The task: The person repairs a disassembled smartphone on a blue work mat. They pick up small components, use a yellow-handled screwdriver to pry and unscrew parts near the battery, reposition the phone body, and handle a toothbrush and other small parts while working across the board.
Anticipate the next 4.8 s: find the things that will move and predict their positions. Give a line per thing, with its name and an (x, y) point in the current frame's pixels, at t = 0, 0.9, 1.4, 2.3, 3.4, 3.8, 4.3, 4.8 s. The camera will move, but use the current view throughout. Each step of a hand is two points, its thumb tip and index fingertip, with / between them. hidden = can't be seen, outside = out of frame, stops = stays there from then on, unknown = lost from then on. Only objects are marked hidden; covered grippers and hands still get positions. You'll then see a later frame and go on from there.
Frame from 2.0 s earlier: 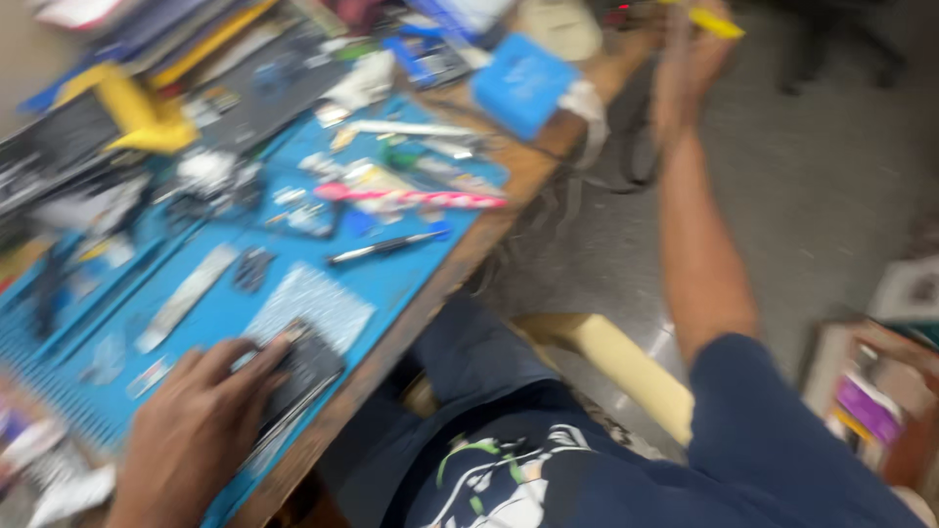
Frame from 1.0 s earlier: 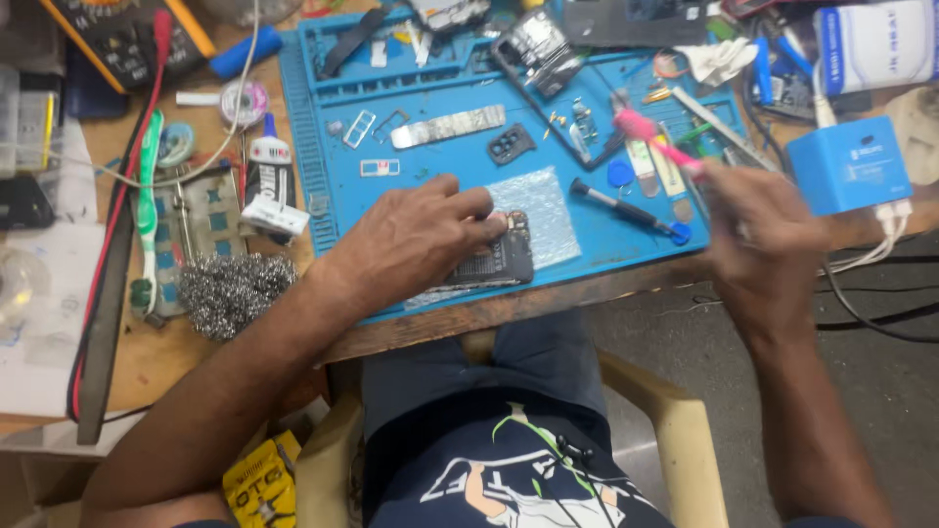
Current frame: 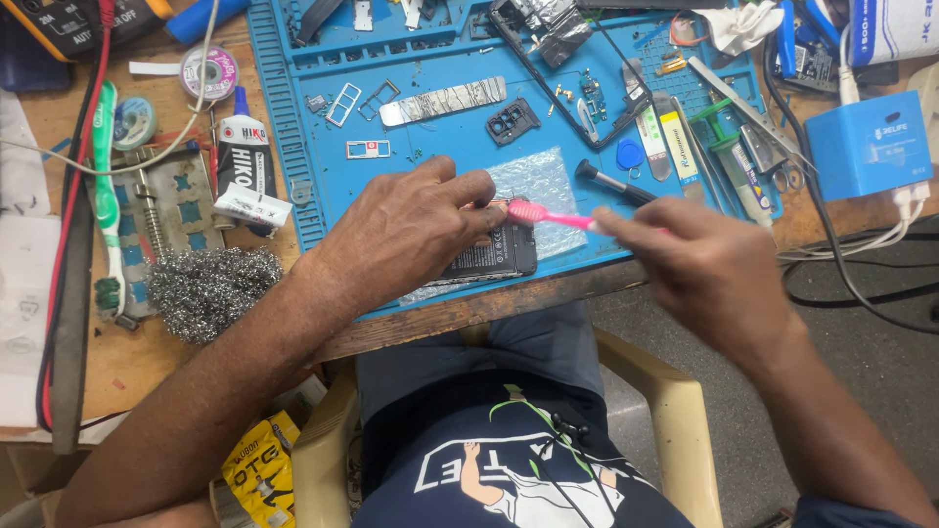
pink toothbrush: (590, 223) (591, 225) (668, 148) (600, 232) (649, 160) stops
left hand: (485, 248)/(499, 210) (472, 241)/(492, 207) (461, 240)/(493, 209) (461, 250)/(492, 215) (463, 239)/(497, 206) (477, 235)/(497, 206) (478, 234)/(495, 213) (468, 229)/(508, 202)
right hand: (641, 241)/(597, 214) (637, 247)/(599, 215) (689, 184)/(692, 138) (642, 248)/(604, 217) (567, 224)/(557, 191) (550, 227)/(532, 199) (559, 246)/(527, 220) (683, 195)/(684, 167)

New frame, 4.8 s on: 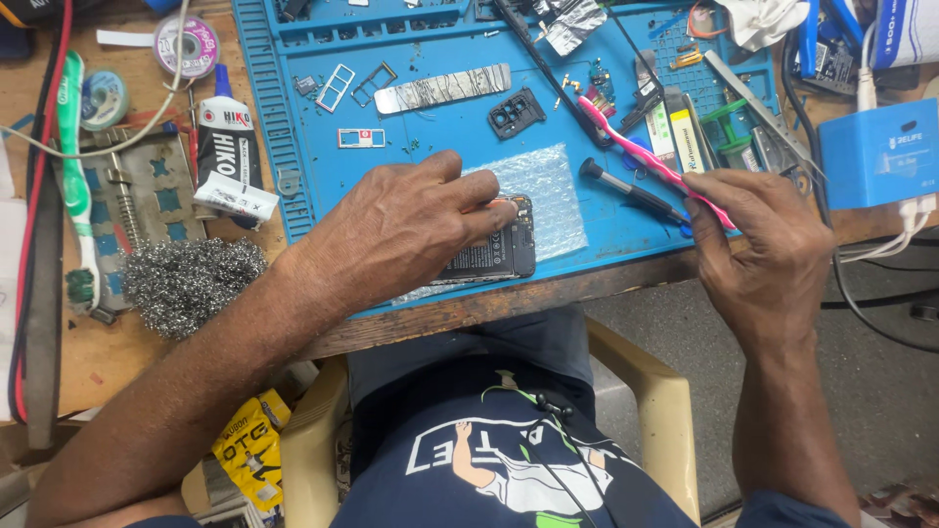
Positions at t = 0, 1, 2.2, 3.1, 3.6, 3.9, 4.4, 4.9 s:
opened smartphone with exposed battery: (472, 252) (471, 250) (477, 252) (447, 242) (447, 242) (447, 242) (459, 244) (457, 242)
left hand: (462, 225)/(505, 198) (481, 235)/(497, 195) (469, 223)/(475, 210) (520, 185)/(527, 175) (484, 155)/(475, 153) (453, 171)/(449, 167) (464, 210)/(483, 187) (465, 198)/(486, 182)
right hand: (689, 201)/(693, 172) (526, 289)/(521, 223) (520, 200)/(522, 185) (563, 181)/(558, 159) (560, 210)/(551, 187) (540, 217)/(521, 191) (558, 246)/(518, 214) (553, 253)/(518, 218)

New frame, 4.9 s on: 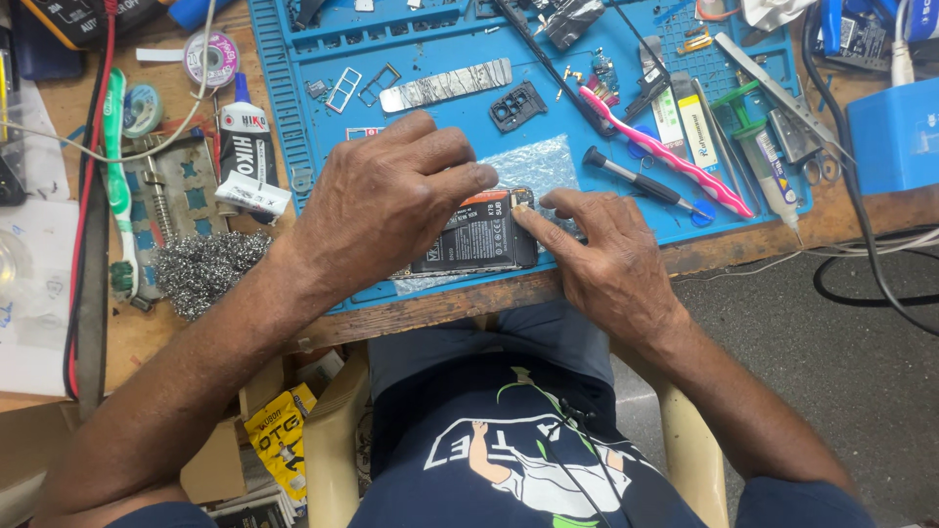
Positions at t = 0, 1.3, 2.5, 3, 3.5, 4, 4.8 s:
left hand: (462, 194)/(482, 177) (459, 220)/(505, 190) (467, 216)/(482, 195) (472, 227)/(524, 190) (469, 218)/(515, 194) (478, 219)/(511, 196) (484, 215)/(511, 197)
right hand: (559, 249)/(519, 213) (680, 236)/(689, 211) (518, 289)/(522, 227) (593, 245)/(605, 203) (603, 251)/(618, 211) (543, 198)/(553, 195) (541, 199)/(558, 201)

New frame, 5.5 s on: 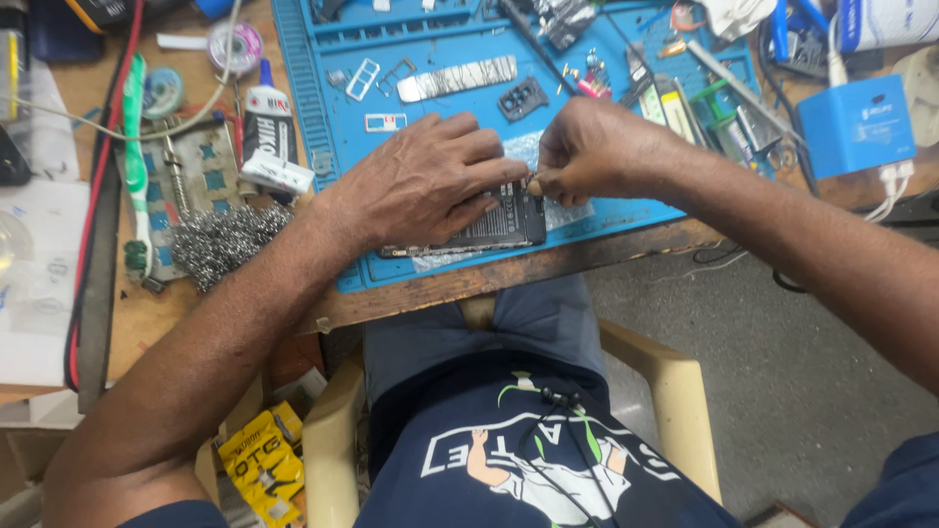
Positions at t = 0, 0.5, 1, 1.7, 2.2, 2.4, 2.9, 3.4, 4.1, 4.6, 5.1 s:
pink toothbrush: (591, 91) (591, 91) (591, 91) (591, 91) (591, 91) (591, 91) (591, 91) (591, 91) (591, 91) (635, 130) (714, 83)
opened smartphone with exposed battery: (478, 220) (461, 217) (457, 213) (446, 216) (441, 217) (444, 213) (452, 210) stops
small black spool of red wire: hidden (425, 160) (398, 155) (407, 196) (424, 206) (422, 200) (410, 184) (402, 141) (390, 153) (376, 159) (352, 150)
left hand: (485, 205)/(517, 170) (464, 184)/(470, 145) (420, 167)/(411, 123) (394, 219)/(408, 174) (406, 218)/(412, 186) (403, 207)/(414, 174) (400, 201)/(414, 157) (408, 155)/(422, 122) (400, 170)/(401, 154) (396, 172)/(417, 130) (378, 167)/(391, 116)
right hand: (543, 189)/(557, 191) (567, 192)/(567, 178) (481, 193)/(470, 166) (462, 187)/(454, 176) (462, 222)/(449, 188) (464, 246)/(455, 204) (478, 236)/(470, 190) (470, 153)/(462, 133) (469, 153)/(470, 139) (661, 157)/(661, 136) (779, 107)/(776, 85)

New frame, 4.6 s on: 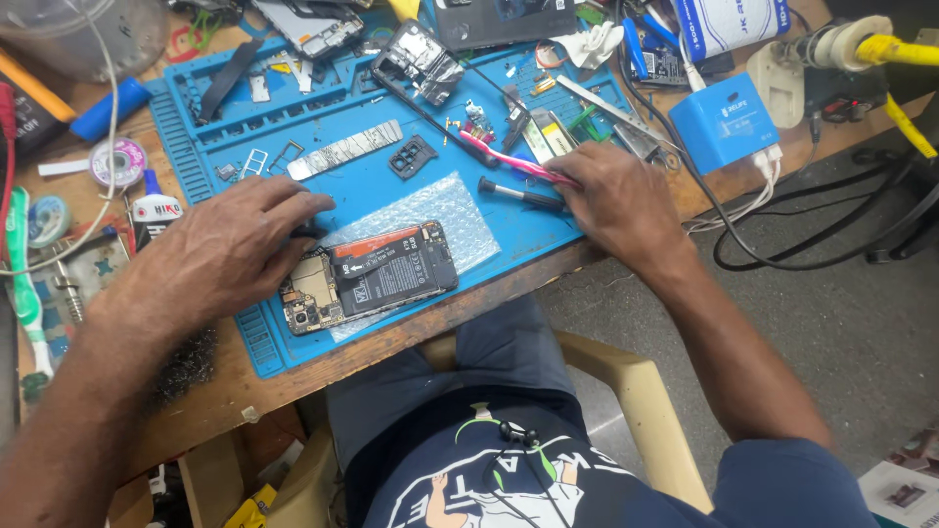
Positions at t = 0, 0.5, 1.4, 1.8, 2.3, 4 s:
pink toothbrush: (528, 166) (576, 115) stops
small black spool of red wire: (307, 230) (287, 224) (286, 224) (282, 221) (293, 204) (302, 209)
small metal scissors: hidden hidden (663, 97) (705, 150) (740, 193) hidden
left hand: (309, 250)/(323, 206) (292, 247)/(295, 198) (289, 250)/(286, 206) (294, 242)/(293, 207) (303, 225)/(300, 184) (294, 445)/(303, 435)
right hand: (558, 185)/(553, 167) (645, 125)/(637, 107) (685, 107)/(677, 93) (674, 166)/(665, 141) (733, 224)/(732, 195) (499, 347)/(492, 337)

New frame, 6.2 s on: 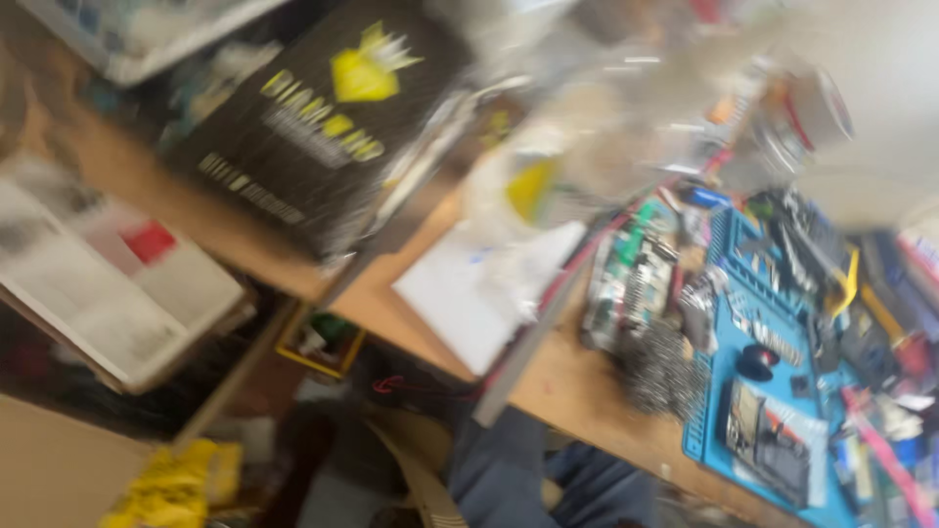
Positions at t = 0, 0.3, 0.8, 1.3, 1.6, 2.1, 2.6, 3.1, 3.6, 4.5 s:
small black spool of red wire: (757, 361) (757, 361) (757, 361) (757, 361) (710, 341) (789, 379) (801, 382) (795, 381) (705, 296) (708, 303)
small metal scissors: hidden hidden outside outside (806, 512) (779, 440) (778, 431) (775, 429) (800, 494) (850, 483)
left hand: (332, 412)/(330, 399) (310, 431)/(317, 413) outside (767, 493)/(823, 455) (683, 348)/(717, 328) (754, 383)/(798, 367) (765, 387)/(809, 369) (763, 386)/(802, 368) (685, 301)/(721, 275) (668, 414)/(721, 353)

